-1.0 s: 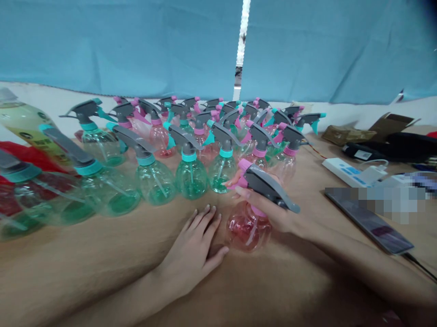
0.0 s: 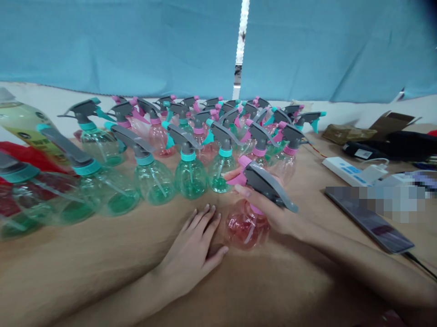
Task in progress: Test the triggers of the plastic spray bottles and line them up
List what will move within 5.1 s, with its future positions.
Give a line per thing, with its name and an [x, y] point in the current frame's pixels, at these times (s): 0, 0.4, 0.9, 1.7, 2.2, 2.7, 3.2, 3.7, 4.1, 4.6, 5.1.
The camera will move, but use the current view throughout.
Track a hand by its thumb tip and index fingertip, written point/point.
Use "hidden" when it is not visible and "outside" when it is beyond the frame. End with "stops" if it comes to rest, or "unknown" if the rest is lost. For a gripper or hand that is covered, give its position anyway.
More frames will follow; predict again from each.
pink spray bottle: [250, 214] [250, 215] [250, 215] [250, 214] [252, 216] [249, 215] [243, 209] [274, 205] [308, 182] [293, 164] [289, 162]
right hand: [237, 191]/[233, 182] [237, 190]/[232, 180] [237, 191]/[231, 180] [237, 188]/[237, 191] [241, 188]/[247, 196] [237, 197]/[233, 189] [247, 220]/[250, 169] [301, 218]/[296, 195] [336, 181]/[334, 175] [316, 153]/[314, 154] [313, 153]/[309, 147]

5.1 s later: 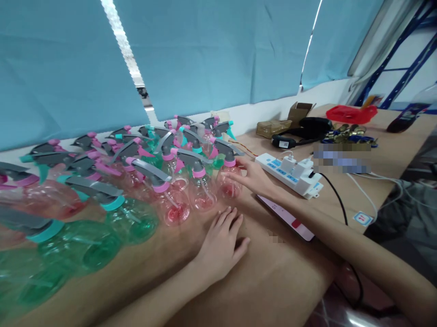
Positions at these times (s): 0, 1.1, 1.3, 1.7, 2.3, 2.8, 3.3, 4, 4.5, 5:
pink spray bottle: [229, 175] [242, 176] stops
green spray bottle: outside outside outside outside outside hidden hidden [131, 307] [142, 301] [128, 304]
left hand: [247, 240]/[243, 218] outside outside unknown
right hand: [225, 176]/[225, 167] outside outside outside unknown

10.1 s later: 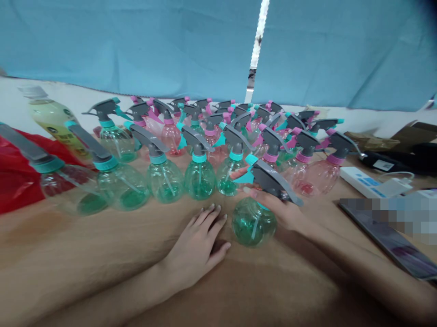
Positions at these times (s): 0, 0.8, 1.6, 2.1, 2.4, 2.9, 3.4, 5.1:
right hand: [246, 192]/[237, 183] [244, 192]/[238, 167] unknown

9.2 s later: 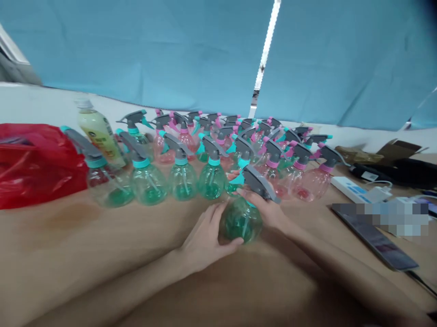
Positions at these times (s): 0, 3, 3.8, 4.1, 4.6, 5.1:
green spray bottle: [243, 213] [79, 187] stops
green spray bottle: [106, 179] [115, 242] [254, 212] [256, 209] [260, 207] [265, 204]
right hand: [237, 191]/[232, 178] [105, 207]/[112, 182] [256, 202]/[253, 178] [252, 187]/[248, 178] [253, 186]/[250, 178] [261, 187]/[252, 171]

